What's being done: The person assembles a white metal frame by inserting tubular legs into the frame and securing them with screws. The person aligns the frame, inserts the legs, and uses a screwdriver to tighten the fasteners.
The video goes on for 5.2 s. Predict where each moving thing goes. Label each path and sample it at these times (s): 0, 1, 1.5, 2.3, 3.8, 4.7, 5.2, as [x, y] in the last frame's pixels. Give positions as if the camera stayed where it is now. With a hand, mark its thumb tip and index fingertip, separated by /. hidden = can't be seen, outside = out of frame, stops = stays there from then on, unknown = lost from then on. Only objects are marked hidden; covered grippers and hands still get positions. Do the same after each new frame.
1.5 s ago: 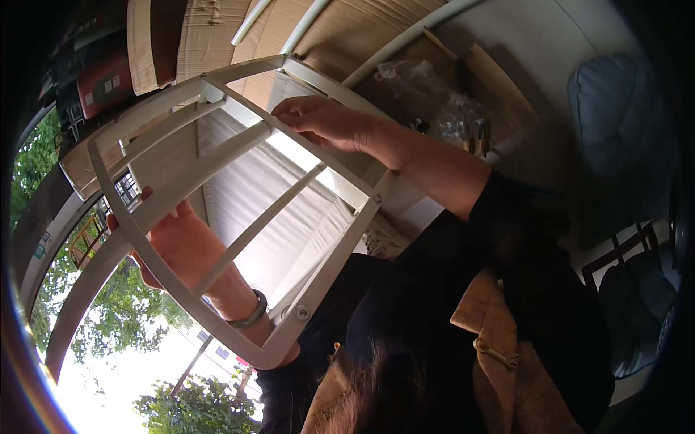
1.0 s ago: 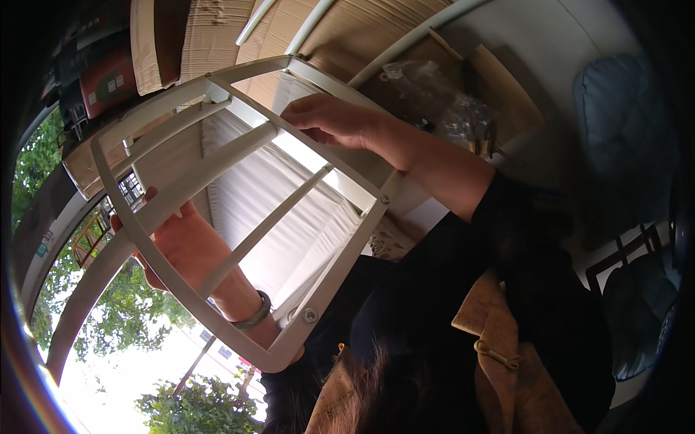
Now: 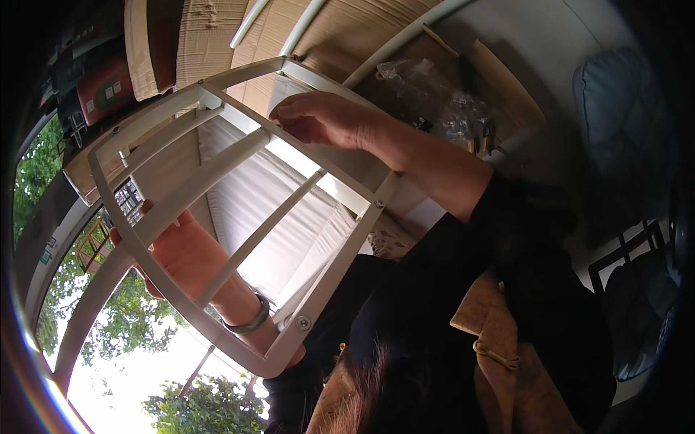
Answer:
right hand: [280, 112]/[273, 120] [282, 116]/[276, 122] [282, 120]/[273, 119] [346, 94]/[340, 96] [277, 120]/[272, 120] [284, 131]/[277, 128] [272, 127]/[266, 127]

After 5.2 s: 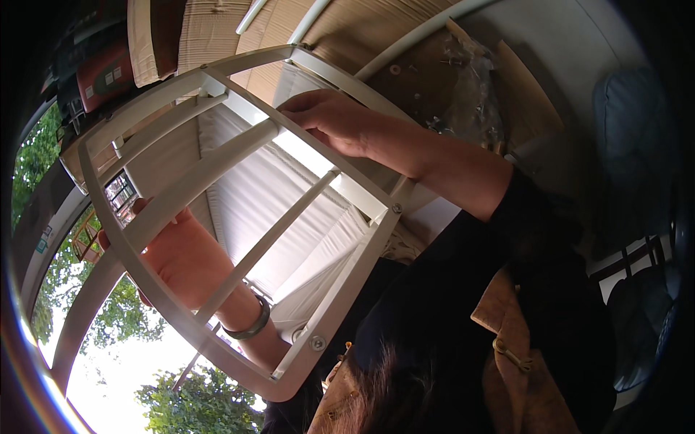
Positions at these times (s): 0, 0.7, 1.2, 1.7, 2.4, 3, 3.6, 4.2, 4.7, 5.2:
white metal cart frame with fabric shelves: [258, 197] [251, 218] [250, 383] [243, 378] [223, 390] [220, 359] [220, 357] [226, 365] [230, 365] [224, 364]
long white metal tube: [122, 250] [120, 249] hidden hidden outside [164, 413] [162, 414] [170, 422] [170, 418] [168, 416]
metal bolt: hidden hidden hidden hidden [201, 403] [207, 393] [206, 386] [210, 393] [220, 372] [232, 345]
left hand: [126, 281]/[108, 232] [140, 263]/[108, 208] unknown
right hand: [280, 118]/[273, 117] [303, 121]/[305, 125] [231, 342]/[225, 286] [186, 410]/[187, 392] [204, 400]/[205, 403] [212, 392]/[211, 394] [211, 382]/[209, 384] [214, 388]/[215, 391] [221, 371]/[226, 367] [235, 357]/[246, 353]

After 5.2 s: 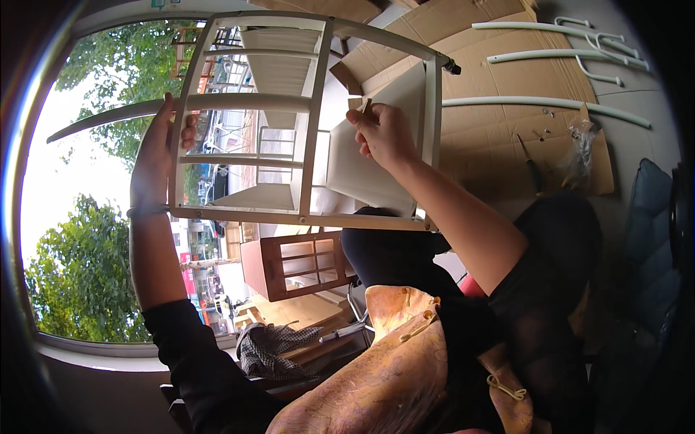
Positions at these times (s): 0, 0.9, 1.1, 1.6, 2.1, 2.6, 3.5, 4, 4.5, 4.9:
white metal cart frame with fabric shelves: [306, 128] [317, 126] [319, 124] [333, 125] [332, 134] [341, 136] [338, 140] [338, 143] [312, 156] [313, 198]
long white metal tube: [179, 104] [193, 98] [194, 95] [206, 89] [204, 100] [212, 98] [210, 104] [208, 105] [166, 125] [146, 155]
metal bolt: [366, 106] [335, 105] [339, 104] [352, 104] [352, 115] [361, 115] [359, 120] [355, 120] [349, 145] [340, 177]
left hand: [173, 92]/[190, 106] [184, 89]/[199, 103] [186, 87]/[201, 101] [198, 80]/[213, 96] [195, 89]/[211, 104] [203, 89]/[218, 104] [201, 94]/[216, 109] [198, 97]/[212, 110] [149, 124]/[166, 131] [136, 160]/[156, 155]
right hand: [349, 118]/[357, 128] [339, 107]/[336, 106] [347, 108]/[339, 104] [358, 107]/[350, 107] [355, 107]/[348, 127] [368, 114]/[358, 118] [366, 110]/[356, 127] [361, 117]/[353, 125] [340, 110]/[327, 151] [364, 170]/[349, 175]

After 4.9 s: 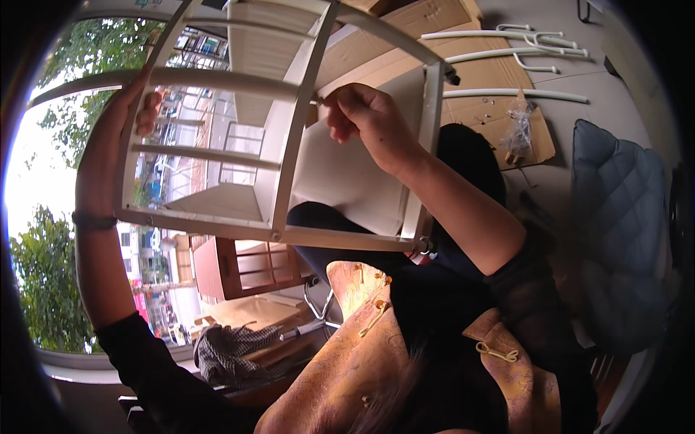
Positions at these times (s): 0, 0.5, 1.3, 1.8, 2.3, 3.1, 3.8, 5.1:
long white metal tube: [150, 76] [143, 83] [142, 87] [129, 88] [129, 94] [139, 91] [150, 81] [148, 82]
metal bolt: [315, 101] [310, 100] [311, 112] [290, 110] [258, 119] [302, 131] [315, 106] [312, 108]
L-shaped hex key: [526, 178] [526, 178] [526, 178] [526, 178] [526, 178] [552, 162] [358, 99] [349, 82]
left hand: [143, 75]/[156, 82] [148, 96]/[159, 100] [151, 107]/[157, 110] [117, 102]/[129, 100] [121, 97]/[129, 124] [137, 90]/[147, 114] [150, 81]/[163, 96] [148, 80]/[160, 99]
right hand: [336, 91]/[321, 103] [313, 97]/[310, 112] [313, 108]/[303, 131] [302, 106]/[294, 130] [355, 83]/[352, 117] [542, 165]/[544, 164] [336, 109]/[337, 107] [332, 97]/[334, 88]

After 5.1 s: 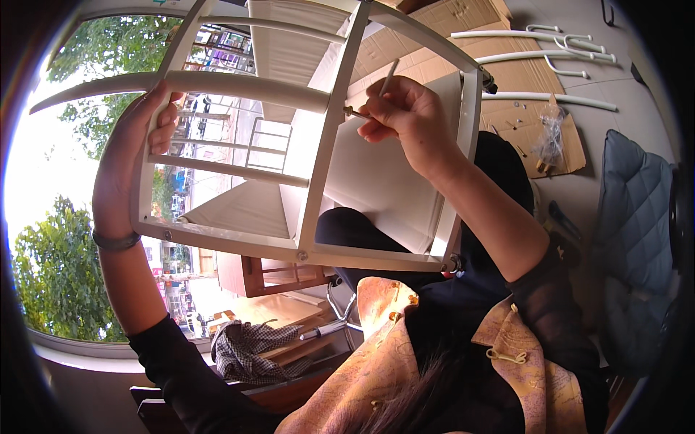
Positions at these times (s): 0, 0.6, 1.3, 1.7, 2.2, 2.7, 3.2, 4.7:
L-shaped hex key: [386, 85] [374, 90] [356, 97] [351, 145] [362, 139] [360, 107] [352, 126] [352, 124]
left hand: [165, 79]/[180, 99] [157, 86]/[172, 111] [158, 81]/[170, 112] [156, 79]/[170, 112] [147, 74]/[170, 94] [138, 58]/[149, 64] [140, 60]/[148, 64] [144, 62]/[149, 65]
right hand: [368, 100]/[369, 90] [371, 97]/[371, 80] [365, 112]/[358, 97] [358, 117]/[354, 115] [357, 135]/[360, 115] [357, 91]/[354, 95] [360, 118]/[347, 125] [360, 120]/[352, 113]

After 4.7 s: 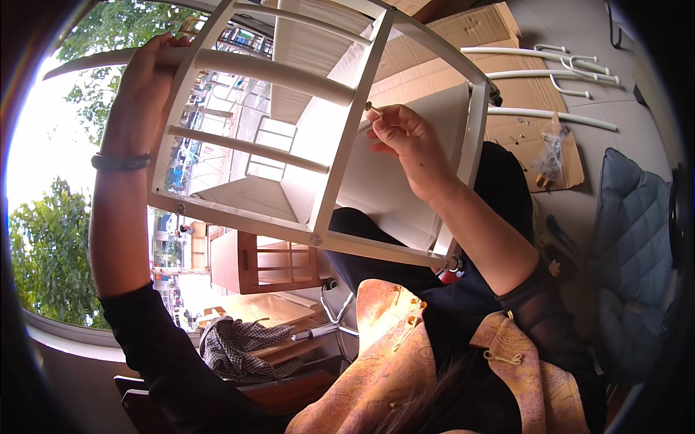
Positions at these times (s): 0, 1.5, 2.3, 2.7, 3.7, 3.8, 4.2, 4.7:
white metal cart frame with fabric shelves: [328, 139] [328, 138] [332, 144] [336, 138] [330, 126] stops
long white metal tube: [191, 58] [192, 59] [201, 58] [221, 48] [199, 54] stops
L-shaped hex key: [370, 123] [366, 123] [409, 78] [387, 106] [384, 119] [385, 109] [376, 111] [369, 125]
left hand: [169, 40]/[173, 44] [165, 40]/[174, 43] [179, 60]/[185, 40] [178, 32]/[188, 33] [154, 40]/[175, 40] [149, 44]/[169, 43] [149, 53]/[166, 44] [149, 32]/[162, 40]
right hand: [378, 120]/[370, 113] [376, 119]/[369, 118] [396, 92]/[381, 102] [385, 99]/[382, 91] [381, 116]/[379, 108] [379, 112]/[381, 102] [377, 104]/[372, 108] [375, 122]/[364, 118]

